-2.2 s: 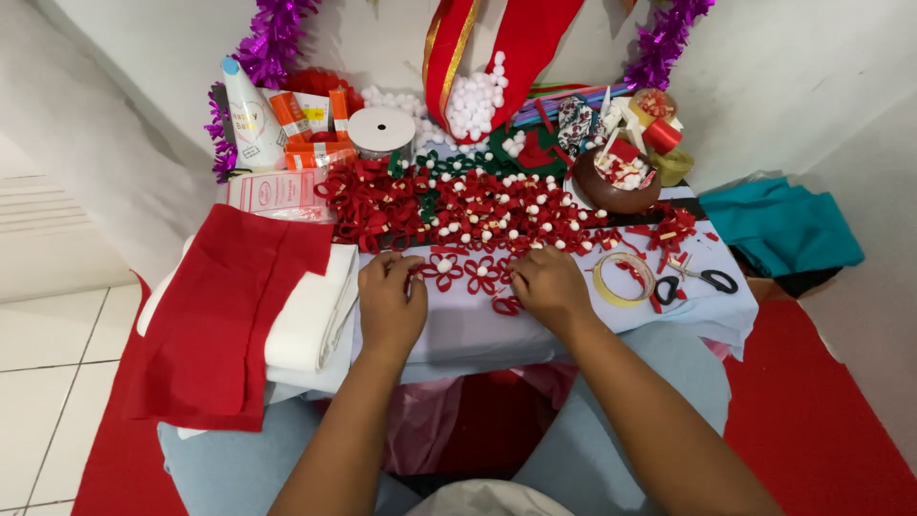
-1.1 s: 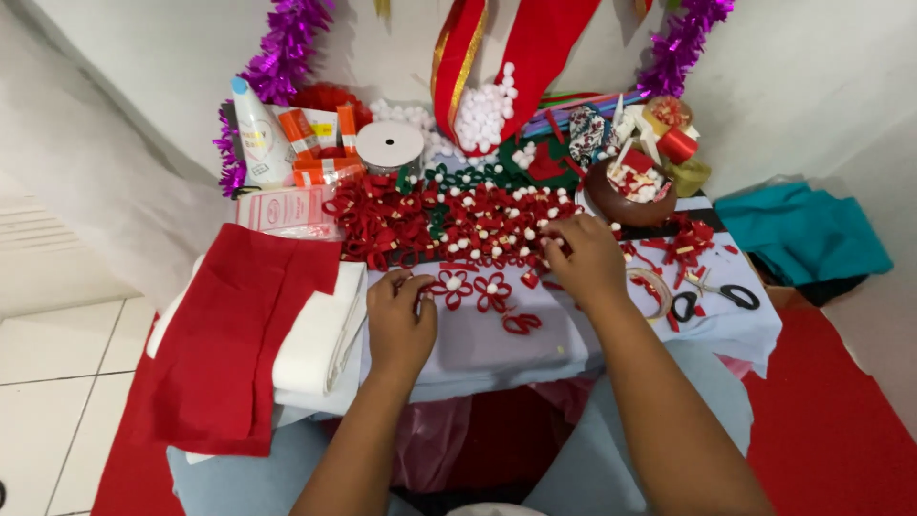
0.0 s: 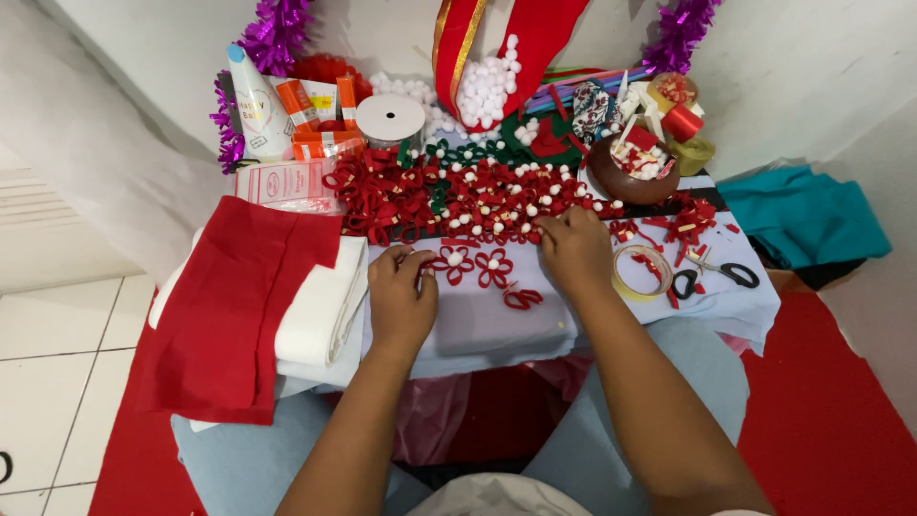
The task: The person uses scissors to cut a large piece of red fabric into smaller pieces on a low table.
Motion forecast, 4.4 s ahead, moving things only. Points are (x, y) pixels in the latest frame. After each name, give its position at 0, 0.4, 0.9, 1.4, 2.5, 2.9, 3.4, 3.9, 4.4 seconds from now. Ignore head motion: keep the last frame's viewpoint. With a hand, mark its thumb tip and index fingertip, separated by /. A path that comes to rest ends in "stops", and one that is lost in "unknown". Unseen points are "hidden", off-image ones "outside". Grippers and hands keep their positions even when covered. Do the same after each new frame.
red felt flower with white pompom: (493, 267) (489, 272) (486, 267) (507, 180) hidden hidden hidden hidden hidden
red felt flower with white pompom: (454, 262) (454, 262) (454, 262) (454, 262) (496, 228) hidden hidden hidden hidden
left hand: (429, 275)/(435, 257) (429, 276)/(436, 258) (431, 277)/(437, 258) (432, 276)/(439, 261) (426, 280)/(434, 260) (426, 280)/(435, 266) (426, 270)/(435, 266) (497, 189)/(505, 188) (460, 220)/(472, 193)
right hand: (542, 231)/(541, 225) (479, 285)/(479, 258) (484, 276)/(483, 273) (515, 183)/(507, 179) (508, 230)/(503, 230) (550, 179)/(544, 175) (647, 178)/(633, 157) (633, 210)/(625, 196) (625, 211)/(614, 199)

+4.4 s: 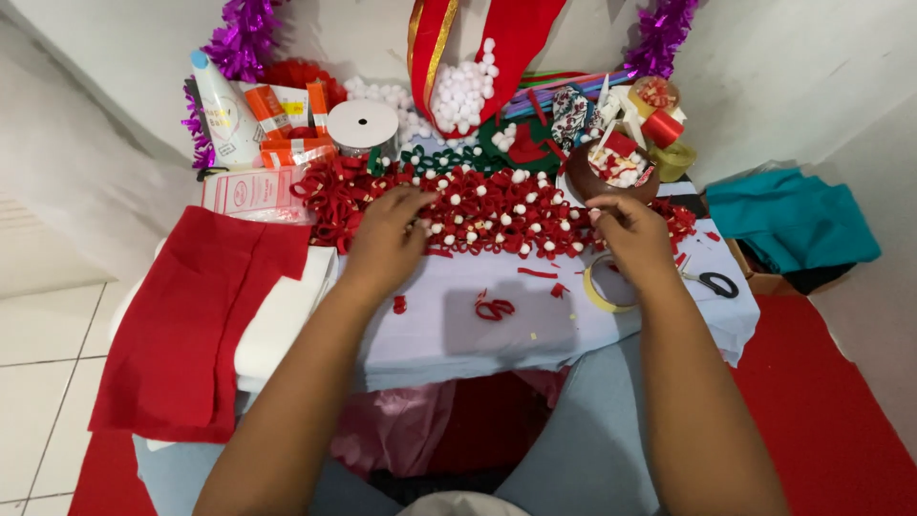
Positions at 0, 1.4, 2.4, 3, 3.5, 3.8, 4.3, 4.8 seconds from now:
black-handled scissors: (689, 278) (689, 278) (689, 278) (689, 278) (675, 287) (669, 289) (677, 287) (699, 267)
left hand: (423, 227)/(435, 199) (493, 226)/(502, 220) (434, 288)/(450, 271) (437, 306)/(445, 290) (432, 302)/(441, 288) stops
right hand: (600, 218)/(589, 205) (544, 205)/(532, 199) (631, 264)/(637, 261) (671, 262)/(680, 266) (664, 291)/(677, 278) (656, 295)/(678, 273) (671, 296)/(690, 288) (694, 267)/(711, 256)

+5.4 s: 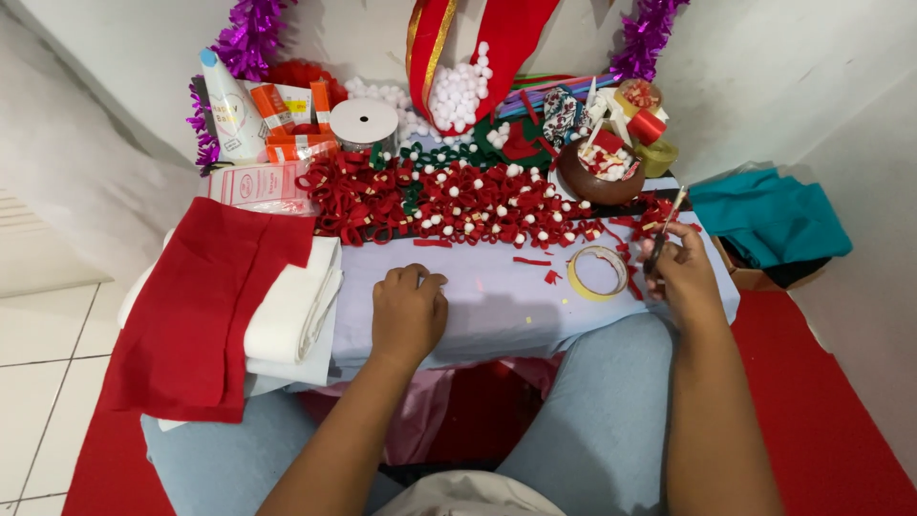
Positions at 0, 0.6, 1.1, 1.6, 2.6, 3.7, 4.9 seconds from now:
large red fabric sheet: (203, 307) (203, 307) (203, 307) (203, 307) (203, 307) (218, 279) (491, 352)
black-handled scissors: (661, 241) (606, 329) (520, 370) (508, 367) (692, 211) (674, 214) (551, 324)
left hand: (435, 293)/(443, 283) (472, 310)/(485, 286) (487, 333)/(495, 298) (441, 297)/(441, 273) (379, 311)/(405, 284) (198, 291)/(135, 288) (458, 361)/(464, 326)
right hand: (649, 239)/(658, 226) (663, 317)/(579, 343) (569, 345)/(513, 395) (503, 382)/(484, 365) (674, 201)/(700, 191) (674, 218)/(689, 205) (518, 327)/(538, 281)

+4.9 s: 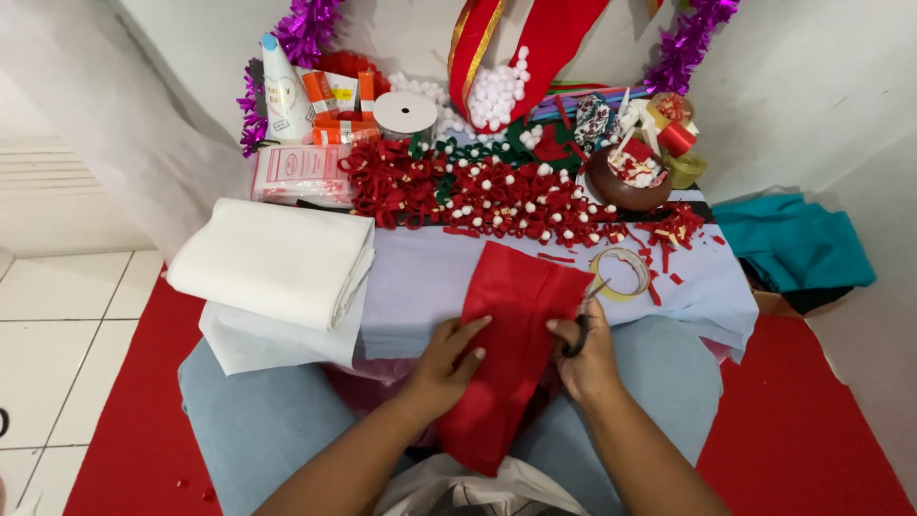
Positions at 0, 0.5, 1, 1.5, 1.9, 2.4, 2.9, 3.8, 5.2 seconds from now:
large red fabric sheet: (513, 344) (502, 367) (503, 354) (493, 328) (483, 328) (484, 314) (487, 313) (433, 295) (440, 266)
black-handled scissors: (582, 315) (557, 336) (615, 314) (612, 305) (621, 303) (635, 294) (623, 302) (576, 332) (549, 350)
left hand: (480, 350)/(488, 317) (484, 373)/(489, 365) (430, 321)/(413, 339) (429, 322)/(429, 296) (417, 314)/(424, 300) (405, 301)/(414, 294) (406, 299)/(414, 292) (407, 220)/(409, 202) (437, 325)/(434, 363)
right hand: (542, 322)/(564, 280) (528, 356)/(530, 313) (579, 320)/(606, 297) (574, 306)/(604, 286) (583, 300)/(615, 281) (609, 286)/(624, 276) (582, 306)/(613, 283) (540, 342)/(564, 310) (533, 361)/(537, 341)

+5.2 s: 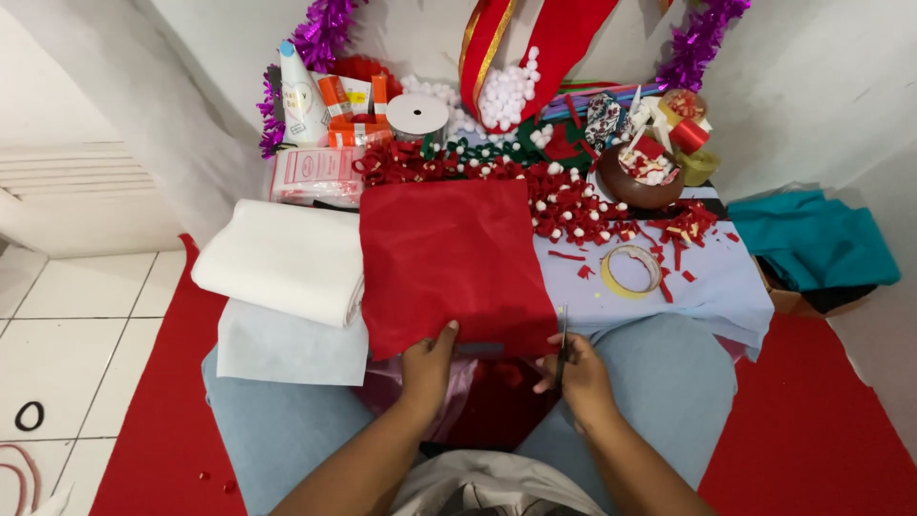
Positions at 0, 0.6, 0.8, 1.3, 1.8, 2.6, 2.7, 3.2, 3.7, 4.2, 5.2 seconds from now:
black-handled scissors: (562, 350) (513, 391) (498, 426) (517, 416) (715, 358) (698, 371) (665, 390) (557, 397) (556, 392) (553, 388) (507, 405)
left hand: (450, 327)/(447, 364) (494, 338)/(491, 345) (486, 340)/(485, 343) (505, 324)/(518, 327) (496, 328)/(503, 338) (527, 340)/(533, 346) (532, 339)/(539, 345) (529, 344)/(531, 351) (501, 326)/(506, 345) (494, 332)/(494, 355) (390, 326)/(398, 324)
right hand: (546, 361)/(550, 341) (493, 428)/(494, 389) (502, 470)/(488, 431) (509, 446)/(496, 410) (680, 366)/(719, 339) (687, 393)/(710, 352) (654, 393)/(671, 355) (548, 401)/(541, 401) (543, 393)/(538, 396) (539, 391)/(536, 391) (492, 436)/(490, 405)

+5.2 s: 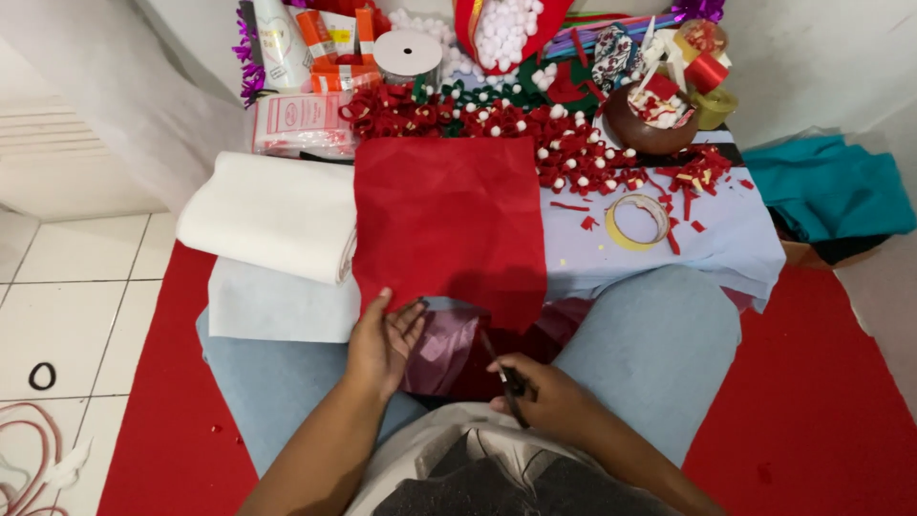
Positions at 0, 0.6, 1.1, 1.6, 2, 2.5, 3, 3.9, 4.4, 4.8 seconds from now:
large red fabric sheet: (449, 226) (438, 241) (451, 243) (447, 241) (453, 241) (457, 242) stops
black-handled scissors: (504, 373) (488, 365) (500, 346) (478, 376) (456, 369) (455, 369) (453, 369) (454, 364) (451, 354) (451, 348)
left hand: (383, 295)/(392, 293) (381, 315)/(377, 311) (409, 330)/(410, 329) (405, 315)/(412, 328) (409, 323)/(412, 334) (421, 335)/(422, 343) (428, 340)/(425, 344) (428, 339)/(427, 342) (434, 340)/(434, 344) (437, 341)/(435, 347)
right hand: (490, 404)/(488, 373) (472, 378)/(475, 362) (482, 365)/(497, 346) (463, 396)/(468, 370) (450, 378)/(442, 376) (448, 379)/(440, 372) (445, 379)/(439, 374) (443, 375)/(441, 368) (439, 366)/(439, 361) (439, 358)/(440, 355)

